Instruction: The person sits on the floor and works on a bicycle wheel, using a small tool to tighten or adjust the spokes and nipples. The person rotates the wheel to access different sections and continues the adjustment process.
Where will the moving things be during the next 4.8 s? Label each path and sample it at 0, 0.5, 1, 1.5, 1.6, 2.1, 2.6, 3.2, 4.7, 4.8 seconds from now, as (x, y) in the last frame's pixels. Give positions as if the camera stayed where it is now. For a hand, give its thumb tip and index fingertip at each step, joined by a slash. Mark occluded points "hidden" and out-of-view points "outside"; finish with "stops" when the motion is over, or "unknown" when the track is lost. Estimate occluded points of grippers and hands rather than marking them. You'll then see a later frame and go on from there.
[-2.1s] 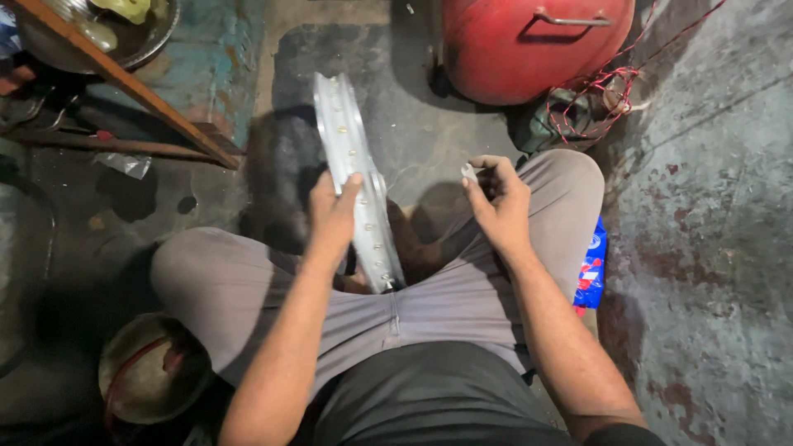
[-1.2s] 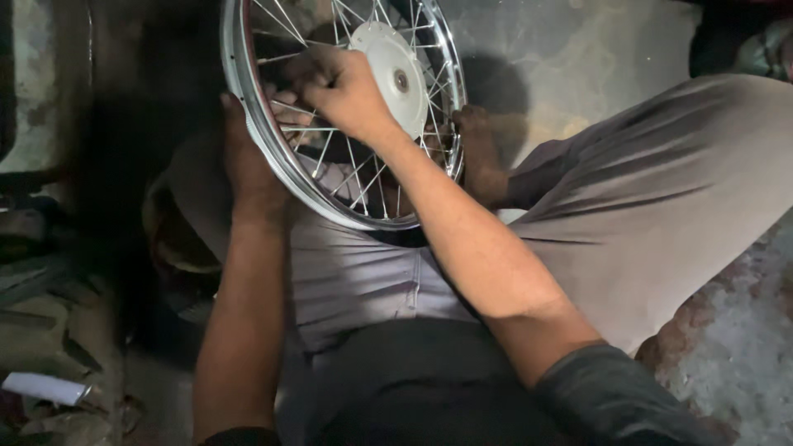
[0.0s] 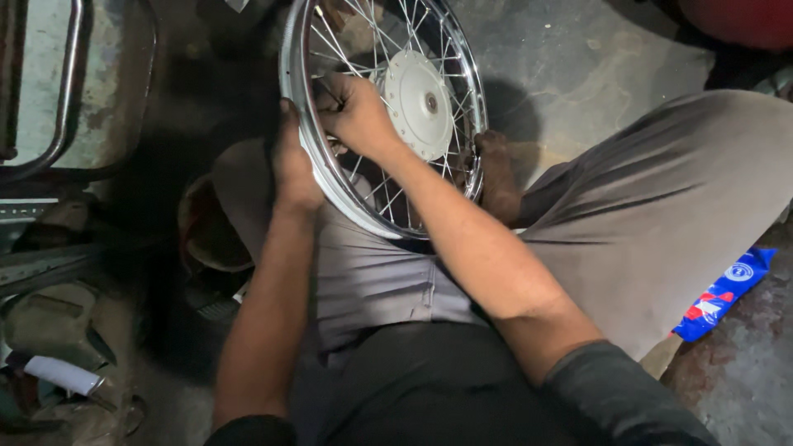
silver spoked wheel: (393, 105) (388, 106) (391, 104) (395, 107) (394, 105) (404, 117) (543, 102) (570, 106) stops
small metal spoke wrench: (330, 94) (384, 66) (336, 127) hidden hidden hidden (689, 15) (766, 71) hidden hidden
left hand: (284, 105)/(319, 108) (277, 105)/(317, 106) (279, 100)/(313, 98) (287, 108)/(315, 99) (294, 104)/(318, 103) (376, 138)/(378, 117) (608, 98)/(624, 94) (660, 126)/(673, 126) (693, 142)/(695, 138) (696, 143)/(695, 143)
right hand: (314, 114)/(320, 104) (371, 83)/(362, 76) (337, 145)/(332, 129) (336, 144)/(326, 123) (334, 141)/(331, 125) (402, 123)/(388, 96) (658, 11)/(655, 45) (744, 62)/(720, 88) (766, 73)/(745, 108) (766, 78)/(743, 111)

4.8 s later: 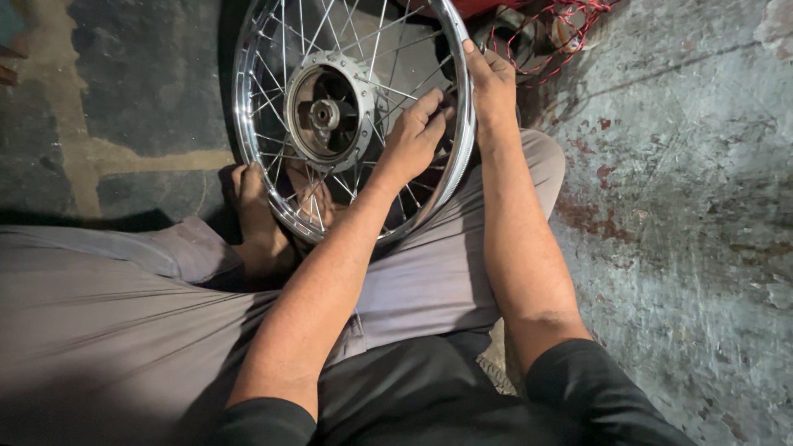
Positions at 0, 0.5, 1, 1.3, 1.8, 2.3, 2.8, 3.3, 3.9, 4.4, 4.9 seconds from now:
silver spoked wheel: (348, 109) (347, 110) (346, 107) (347, 108) (336, 118) (199, 150) (262, 142) (244, 148) (262, 152) stops
small metal spoke wrench: hidden hidden hidden hidden hidden (293, 174) (323, 169) (308, 155) (272, 152) (269, 200) (269, 176)
left hand: (451, 109)/(450, 108) (442, 110)/(444, 114) (432, 140)/(448, 108) (432, 140)/(448, 107) (413, 142)/(404, 110) (171, 185)/(165, 166) (267, 179)/(268, 165) (223, 165)/(235, 144) (224, 182)/(239, 166) (218, 182)/(223, 169) (218, 188)/(226, 172)
right hand: (470, 45)/(467, 74) (467, 49)/(464, 74) (455, 45)/(447, 65) (456, 45)/(448, 61) (414, 32)/(399, 35) (310, 183)/(294, 168) (343, 175)/(336, 162) (330, 154)/(334, 148) (280, 171)/(274, 156) (284, 208)/(275, 196) (293, 191)/(280, 172)

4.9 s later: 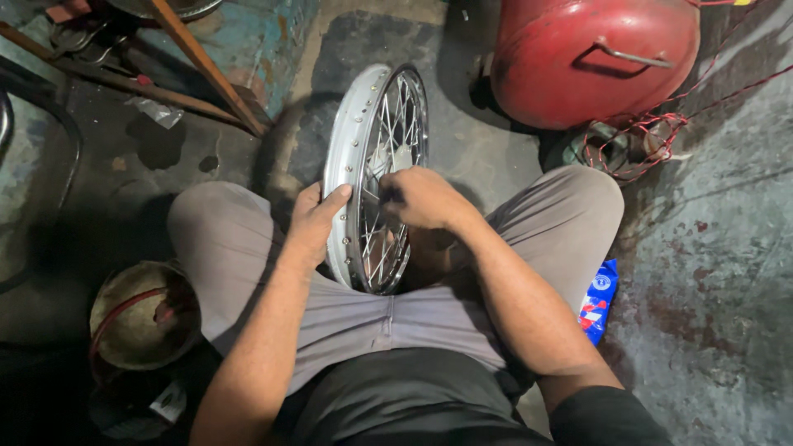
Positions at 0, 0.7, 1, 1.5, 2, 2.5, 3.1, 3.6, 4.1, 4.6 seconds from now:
small metal spoke wrench: (378, 195) (375, 190) (374, 188) (380, 165) (376, 167) hidden hidden (391, 148) (382, 178) (374, 205)
right hand: (390, 208)/(386, 194) (365, 225)/(357, 206) (384, 212)/(377, 195) (383, 171)/(385, 160) (378, 175)/(386, 164) (385, 210)/(385, 196) (373, 223)/(363, 204) (391, 164)/(390, 154) (383, 203)/(380, 186) (371, 218)/(378, 211)

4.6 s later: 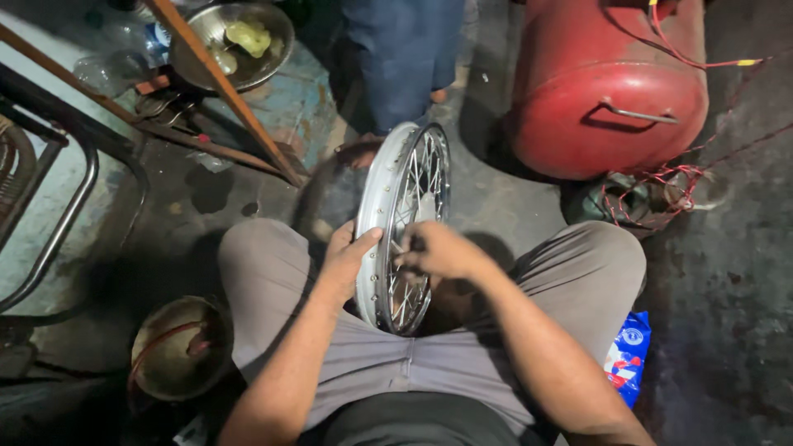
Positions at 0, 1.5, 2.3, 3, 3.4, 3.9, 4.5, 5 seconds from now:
silver spoked wheel: (404, 227) (426, 233) stops
small metal spoke wrench: (401, 249) (452, 220) (450, 223) (451, 220) (454, 217) (448, 221) hidden hidden
left hand: (377, 231)/(385, 224) (416, 258)/(427, 249) (412, 258)/(424, 246) (410, 272)/(414, 255) (414, 257)/(421, 249) (423, 220)/(426, 221) (420, 220)/(415, 213) (422, 221)/(413, 210)
right hand: (399, 261)/(406, 254) (464, 239)/(458, 224) (463, 238)/(454, 221) (467, 237)/(458, 221) (467, 235)/(462, 222) (444, 237)/(438, 227) (420, 231)/(418, 211) (421, 235)/(416, 220)

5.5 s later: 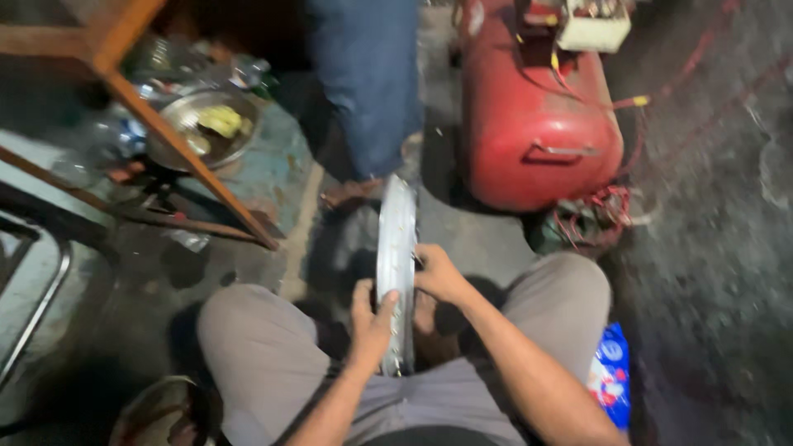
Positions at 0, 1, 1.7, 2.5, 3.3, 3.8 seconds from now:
silver spoked wheel: (396, 275) (416, 277) (420, 276) (409, 274) (397, 276) (398, 274)
left hand: (395, 294)/(385, 285) (403, 259)/(419, 254) (410, 262)/(424, 267) (409, 273)/(403, 262) (396, 253)/(383, 251) (395, 252)/(375, 242)
right hand: (400, 280)/(395, 263) (433, 216)/(443, 205) (439, 215)/(447, 206) (428, 221)/(439, 234) (399, 262)/(394, 246) (396, 259)/(394, 242)

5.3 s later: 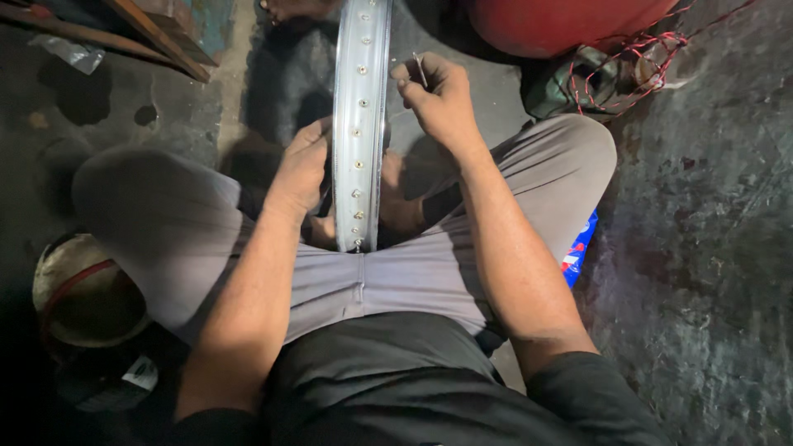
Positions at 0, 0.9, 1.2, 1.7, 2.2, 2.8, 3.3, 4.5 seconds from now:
silver spoked wheel: (362, 118) (356, 129) (357, 133) (357, 131) (362, 124) (392, 121) (397, 123) (370, 118)
small metal spoke wrench: (419, 69) hidden hidden hidden (396, 68) (447, 46) (463, 44) (418, 75)
left hand: (343, 125)/(366, 119) (340, 148)/(353, 147) (345, 119)/(356, 124) (349, 122)/(329, 111) (360, 119)/(362, 114) (374, 128)/(393, 139) (384, 119)/(405, 116) (376, 93)/(372, 95)
right hand: (403, 83)/(399, 78) (352, 123)/(342, 99) (355, 89)/(347, 72) (352, 90)/(345, 66) (378, 82)/(374, 72) (424, 42)/(424, 61) (439, 37)/(439, 61) (394, 71)/(394, 63)

